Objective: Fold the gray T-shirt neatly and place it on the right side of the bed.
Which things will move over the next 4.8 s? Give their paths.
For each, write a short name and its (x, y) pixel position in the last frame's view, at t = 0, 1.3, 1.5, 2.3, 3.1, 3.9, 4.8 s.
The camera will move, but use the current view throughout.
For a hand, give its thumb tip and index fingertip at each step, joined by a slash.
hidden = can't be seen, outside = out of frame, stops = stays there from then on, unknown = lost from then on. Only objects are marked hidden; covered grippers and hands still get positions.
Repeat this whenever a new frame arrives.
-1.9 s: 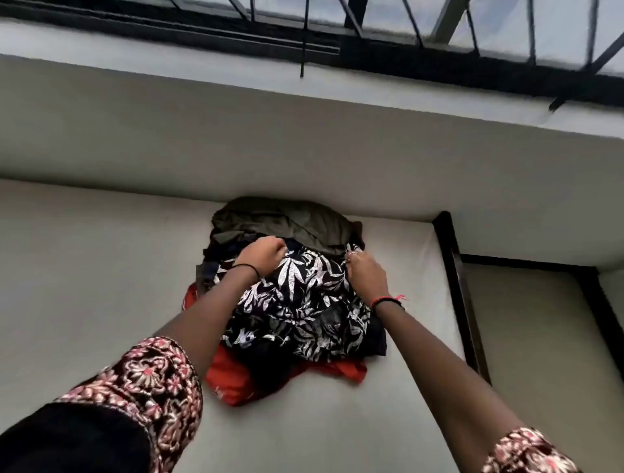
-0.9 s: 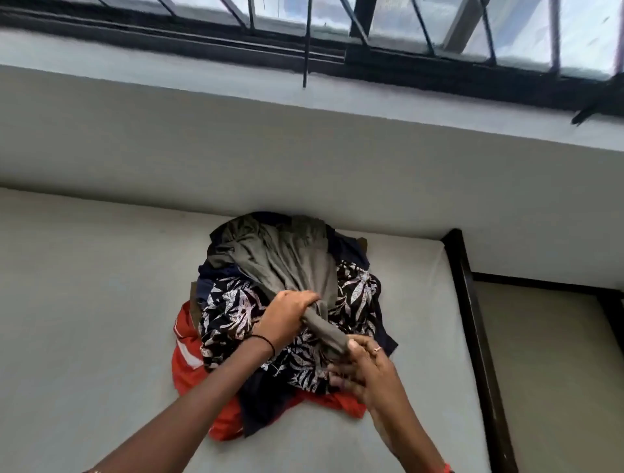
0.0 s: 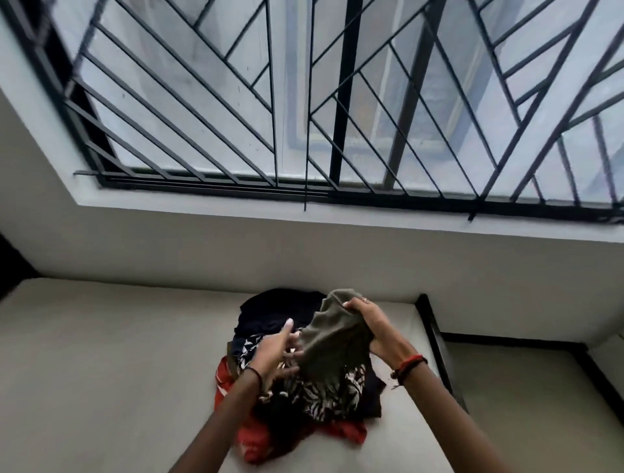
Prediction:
gray T-shirt: (331, 339) (351, 346) (370, 350) (429, 324) (404, 321) (386, 301) (393, 325)
left hand: (298, 325)/(306, 343) (324, 304)/(328, 302) (369, 266)/(358, 255) (457, 192)/(457, 192) (436, 155)/(454, 148) (322, 166)/(312, 166) (461, 184)/(462, 185)
right hand: (340, 306)/(337, 304) (434, 250)/(436, 270) (417, 224)/(417, 239) (494, 149)/(510, 161) (427, 255)/(428, 232) (491, 223)/(494, 216) (461, 235)/(445, 228)

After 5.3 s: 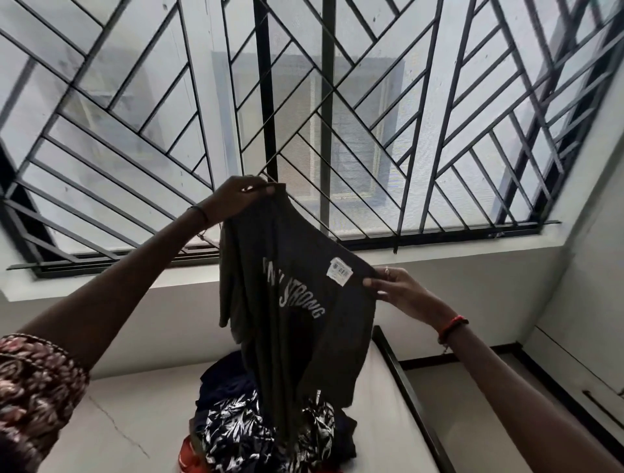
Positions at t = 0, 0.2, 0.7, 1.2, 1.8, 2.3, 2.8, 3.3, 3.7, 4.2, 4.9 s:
gray T-shirt: (293, 307) (300, 309) (333, 337) (343, 331) (339, 332) (336, 351) (324, 349) (318, 334) (310, 314) (310, 279) (305, 273)
left hand: (272, 191)/(273, 197) (253, 206)/(258, 198) (255, 221)/(275, 216) (270, 218)/(279, 218) (272, 215)/(279, 217) (324, 241)/(320, 240) (321, 235)/(319, 227) (328, 221)/(333, 218) (330, 191)/(338, 183) (303, 145)/(308, 141) (292, 134)/(295, 133)
right hand: (363, 286)/(352, 279) (378, 273)/(364, 252) (386, 233)/(401, 234) (425, 221)/(425, 217) (407, 219)/(404, 217) (331, 234)/(347, 241) (326, 225)/(324, 229) (337, 226)/(331, 218) (343, 286)/(339, 277) (357, 299)/(347, 273) (338, 298)/(340, 308)

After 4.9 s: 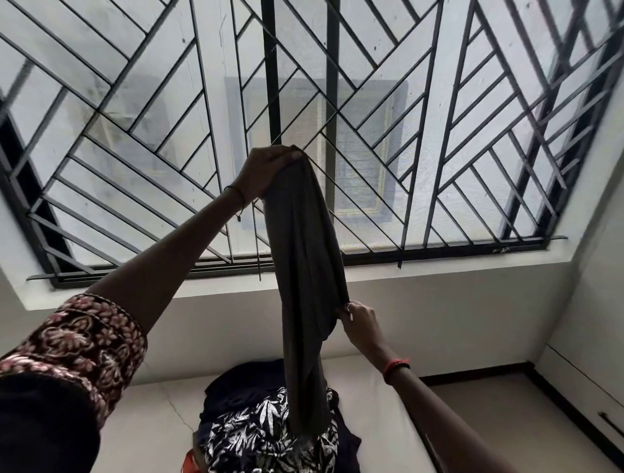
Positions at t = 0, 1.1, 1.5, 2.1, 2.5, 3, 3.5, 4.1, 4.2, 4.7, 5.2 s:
gray T-shirt: (307, 283) (312, 319) (341, 345) (381, 352) (391, 371) (414, 317) (401, 447) outside outside outside outside
left hand: (296, 154)/(298, 154) (258, 226)/(258, 232) (293, 259)/(299, 260) (351, 292)/(361, 287) (360, 287)/(358, 286) (371, 272)/(369, 270) outside outside outside outside outside
right hand: (340, 309)/(342, 318) (415, 288)/(410, 283) (457, 325)/(450, 322) (503, 350)/(497, 352) (480, 344)/(478, 346) (498, 318)/(496, 316) outside outside outside outside outside

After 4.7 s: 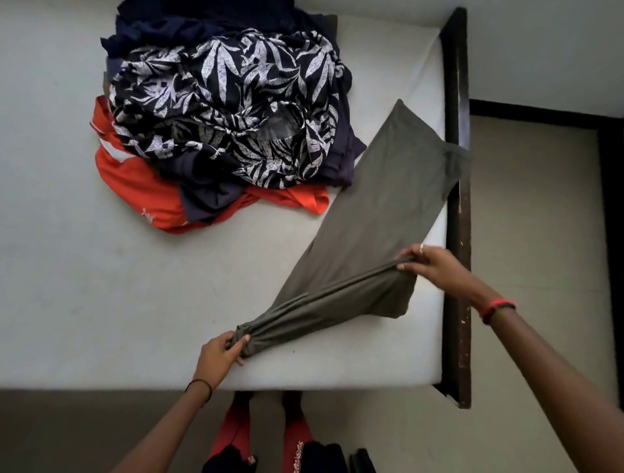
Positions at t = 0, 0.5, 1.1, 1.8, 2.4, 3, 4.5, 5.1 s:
gray T-shirt: (366, 239) (364, 231) (356, 233) (347, 258) (356, 254) (359, 250) (356, 258) (356, 256)
left hand: (248, 339)/(242, 353) (245, 339)/(236, 331) (242, 338)/(233, 330) (247, 300)/(258, 310) (273, 293)/(269, 316) (253, 320)/(284, 297) (297, 281)/(291, 290) (303, 289)/(328, 281)
right hand: (402, 271)/(398, 265) (344, 219)/(351, 212) (270, 328)/(282, 281) (249, 403)/(246, 347) (321, 298)/(317, 293) (265, 357)/(293, 311) (357, 274)/(343, 261) (330, 318)/(344, 288)

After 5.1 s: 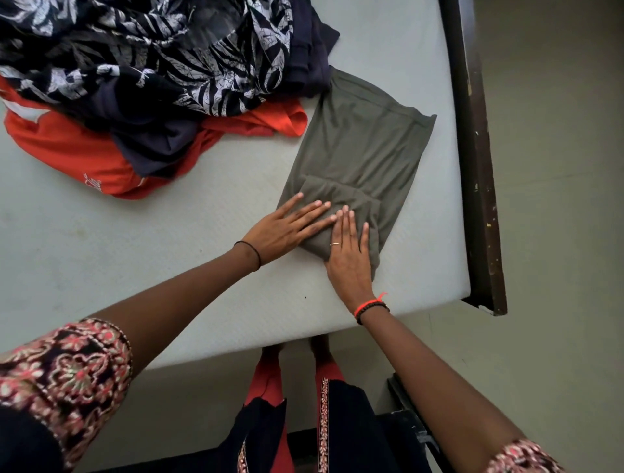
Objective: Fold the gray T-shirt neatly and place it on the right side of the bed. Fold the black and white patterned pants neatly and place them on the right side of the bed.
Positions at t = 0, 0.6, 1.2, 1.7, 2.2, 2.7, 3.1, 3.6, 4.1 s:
gray T-shirt: (353, 176) (334, 235) (349, 219) (347, 215) (349, 212) (368, 189) (437, 44) (421, 40) (421, 46)
left hand: (299, 227)/(326, 213) (281, 292)/(303, 272) (320, 169)/(311, 170) (290, 235)/(289, 253) (334, 221)/(323, 220) (329, 195)/(313, 181) (392, 44)/(384, 27) (384, 94)/(368, 90) (374, 122)/(378, 116)
right hand: (337, 254)/(346, 217) (317, 315)/(317, 270) (386, 197)/(381, 191) (368, 197)/(390, 188) (358, 204)/(382, 204) (384, 199)/(375, 192) (441, 75)/(438, 63) (435, 93)/(446, 85) (432, 131)/(435, 131)

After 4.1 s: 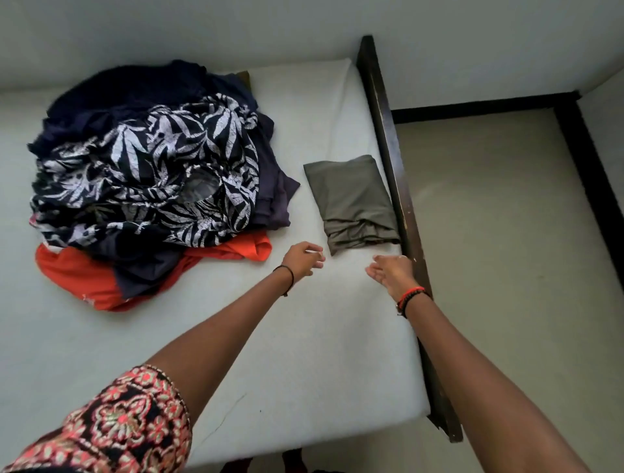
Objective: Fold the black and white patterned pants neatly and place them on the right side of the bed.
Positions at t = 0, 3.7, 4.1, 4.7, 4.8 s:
black and white leaf-patterned pants: (151, 174) hidden hidden outside outside

